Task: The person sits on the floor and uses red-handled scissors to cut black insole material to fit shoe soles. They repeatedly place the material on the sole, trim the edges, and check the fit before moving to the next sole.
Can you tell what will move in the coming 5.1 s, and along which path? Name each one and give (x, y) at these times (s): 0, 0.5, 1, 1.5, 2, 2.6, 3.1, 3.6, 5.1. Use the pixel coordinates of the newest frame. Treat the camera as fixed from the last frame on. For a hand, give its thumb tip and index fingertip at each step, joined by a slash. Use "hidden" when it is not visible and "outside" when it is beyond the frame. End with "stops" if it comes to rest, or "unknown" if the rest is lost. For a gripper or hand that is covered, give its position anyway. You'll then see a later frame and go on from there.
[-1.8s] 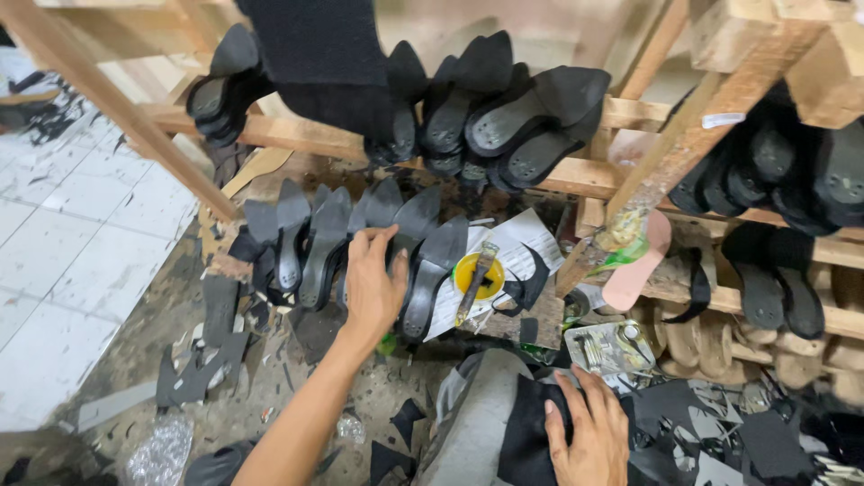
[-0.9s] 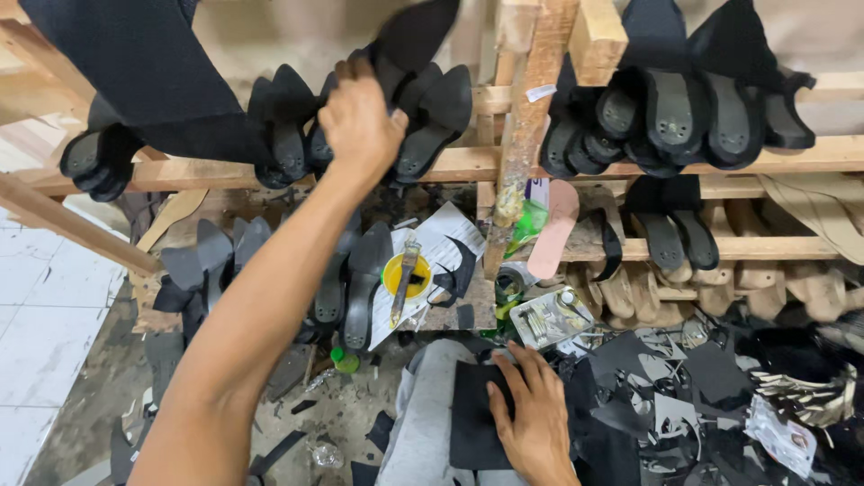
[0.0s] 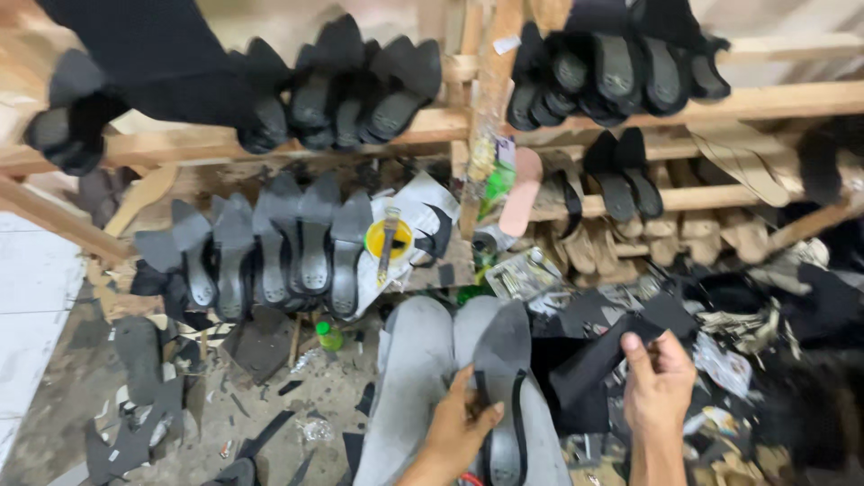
black pointed shoe sole: (502, 389) (531, 397) (505, 414) (505, 414) (505, 414) (505, 414) (505, 414) (505, 414) (501, 394)
black fabric sheet: (614, 358) (599, 398) (589, 393) (566, 356) (535, 341) (544, 340) (549, 324) (536, 350) (528, 346)
left hand: (500, 408)/(473, 363) (517, 395)/(484, 339) (566, 387)/(556, 328) (537, 361)/(554, 329) (483, 371)/(488, 317) (485, 371)/(491, 311) (484, 359)/(488, 288) (477, 380)/(484, 318) (493, 381)/(477, 313)
right hand: (626, 338)/(630, 328) (620, 378)/(619, 368) (597, 375)/(610, 354) (615, 374)/(583, 347) (558, 358)/(570, 328) (561, 359)/(581, 330) (571, 346)/(598, 316) (560, 371)/(579, 345) (538, 371)/(558, 341)

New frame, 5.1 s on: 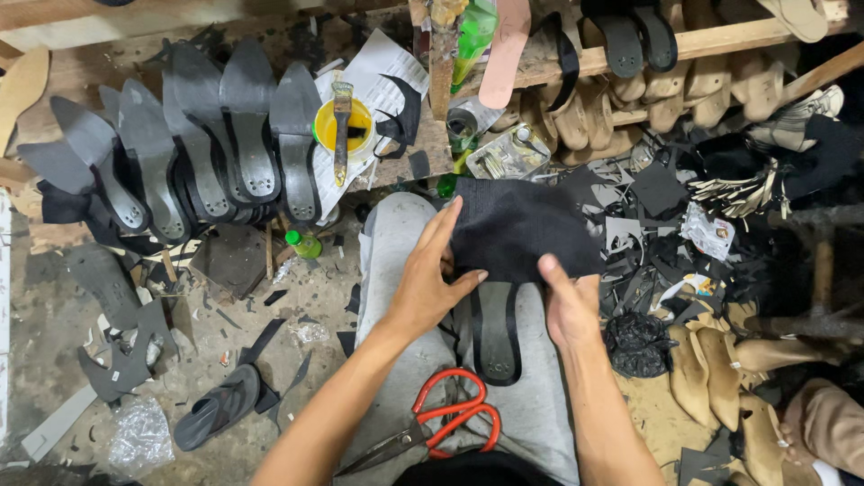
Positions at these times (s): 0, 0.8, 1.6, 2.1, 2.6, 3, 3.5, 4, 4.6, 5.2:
black pointed shoe sole: (495, 297) (490, 305) (495, 292) (491, 313) (484, 327) (453, 314) (405, 317) (396, 326) (395, 321) (376, 325)
black fabric sheet: (527, 232) (526, 228) (496, 243) (473, 246) (499, 253) (485, 228) (452, 233) (448, 244) (449, 240) (456, 240)
red-handled scissors: (427, 427) (427, 427) (427, 427) (427, 427) (427, 427) (440, 442) (501, 399) (462, 349) (455, 304) (445, 272)
left hand: (483, 279)/(458, 195) (487, 320)/(480, 302) (484, 301)/(487, 298) (487, 329)/(483, 314) (488, 303)/(469, 267) (454, 257)/(450, 235) (395, 267)/(398, 248) (381, 285)/(379, 269) (385, 280)/(383, 272) (374, 286)/(372, 277)
right hand: (538, 261)/(562, 223) (541, 273)/(549, 300) (467, 154)/(529, 52) (466, 172)/(518, 61) (497, 427)/(499, 424) (473, 447)/(462, 426) (515, 388)/(485, 374) (486, 352)/(447, 380) (466, 310)/(446, 339) (449, 269)/(447, 309)

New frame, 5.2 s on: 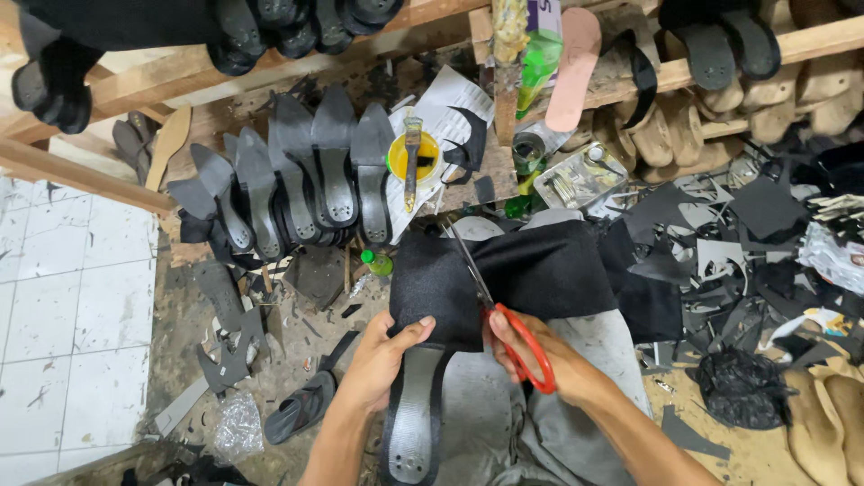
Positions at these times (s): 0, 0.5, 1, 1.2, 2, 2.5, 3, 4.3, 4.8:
black pointed shoe sole: (424, 362) (344, 314) (336, 270) (345, 283) (323, 274) (320, 301) (290, 315) (320, 332) (509, 331)
black fabric sheet: (510, 275) (530, 275) (528, 282) (538, 285) (520, 283) (508, 295) (505, 282) stops
red-handled scissors: (495, 311) (518, 332) (504, 364) (496, 335) (488, 348) (478, 348) (476, 362) (511, 442) (503, 462)
left hand: (426, 322)/(426, 312) (321, 291)/(353, 290) (381, 278)/(359, 265) (391, 288)/(370, 273) (370, 296)/(353, 271) (363, 321)/(349, 298) (322, 331)/(311, 301) (344, 328)/(338, 335) (413, 382)/(430, 316)
right hand: (494, 312)/(495, 348) (521, 338)/(529, 371) (518, 365)/(486, 395) (504, 342)/(472, 361) (483, 379)/(490, 384) (470, 376)/(478, 387) (474, 391)/(471, 395) (505, 464)/(495, 439) (590, 291)/(579, 268)

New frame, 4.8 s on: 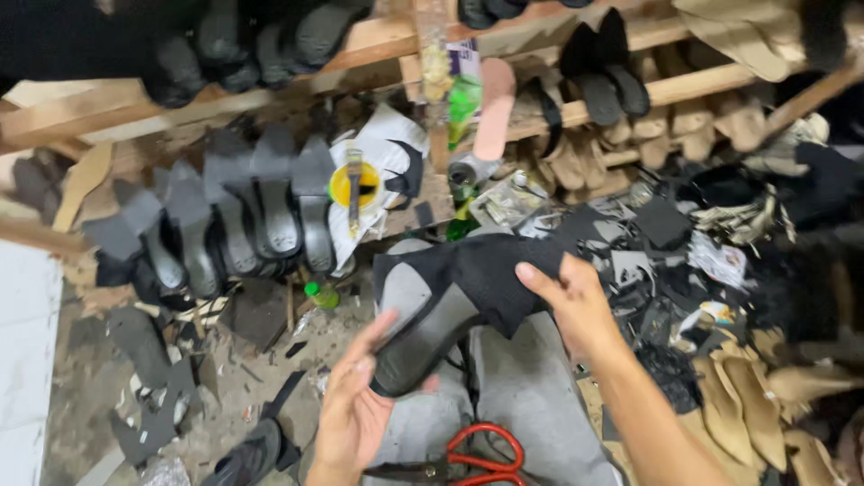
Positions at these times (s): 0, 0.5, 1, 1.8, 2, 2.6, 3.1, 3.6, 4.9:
black pointed shoe sole: (459, 313) (501, 325) (498, 322) (508, 354) (503, 363) (486, 358) (489, 358) (483, 319) (487, 308)
left hand: (379, 362)/(389, 308) (507, 340)/(510, 328) (510, 340)/(510, 327) (467, 324)/(463, 324) (455, 333)/(455, 337) (444, 330)/(442, 331) (442, 329)/(457, 302) (441, 329)/(433, 301) (476, 336)/(467, 321)
right hand: (521, 274)/(511, 258) (507, 225)/(598, 149) (480, 223)/(523, 139) (525, 309)/(519, 303) (536, 303)/(519, 307) (522, 329)/(504, 304) (525, 328)/(505, 303) (528, 304)/(525, 304) (505, 295)/(500, 289)

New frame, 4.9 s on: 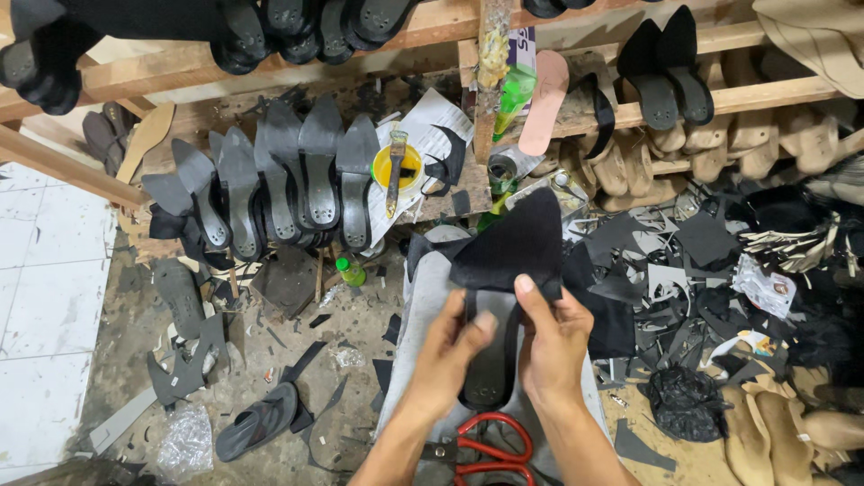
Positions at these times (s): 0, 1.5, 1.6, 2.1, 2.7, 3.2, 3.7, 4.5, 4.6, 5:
black pointed shoe sole: (502, 297) (504, 330) (505, 330) (498, 332) (499, 338) (496, 305) (508, 301) (510, 315) (508, 313) (491, 287)
left hand: (488, 322)/(481, 308) (509, 330)/(512, 327) (509, 326)/(512, 325) (507, 311)/(510, 309) (508, 318)/(514, 316) (487, 328)/(490, 301) (450, 296)/(452, 306) (452, 306)/(476, 285) (448, 305)/(473, 281) (437, 279)/(443, 273)
right hand: (522, 287)/(518, 280) (534, 320)/(536, 311) (537, 323)/(540, 315) (505, 283)/(508, 278) (470, 240)/(488, 181) (536, 280)/(536, 259) (541, 278)/(539, 281) (543, 293)/(528, 281) (539, 292)/(523, 278) (520, 263)/(496, 261)

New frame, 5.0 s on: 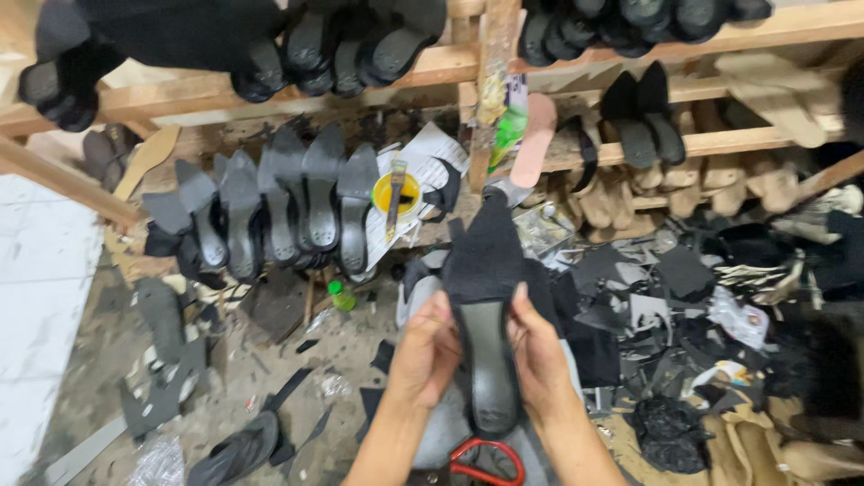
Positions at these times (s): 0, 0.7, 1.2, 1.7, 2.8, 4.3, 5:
black pointed shoe sole: (485, 311) (649, 253) (637, 228) (625, 119) stops
black fabric sheet: (439, 267) (439, 267) (439, 267) (502, 215) (498, 274) (510, 270) (548, 272)
red-handled scissors: (467, 468) (467, 468) (467, 468) (467, 468) (488, 433) hidden hidden
left hand: (438, 298)/(444, 293) (461, 305)/(456, 261) (472, 234)/(459, 203) (454, 237)/(447, 229) (405, 265)/(405, 252) (478, 269)/(479, 266) (453, 17)/outside
right hand: (518, 284)/(495, 282) (656, 269)/(635, 258) (641, 197)/(623, 198) (565, 217)/(559, 211) (481, 451)/(467, 446) (472, 321)/(451, 324) (576, 280)/(568, 257)

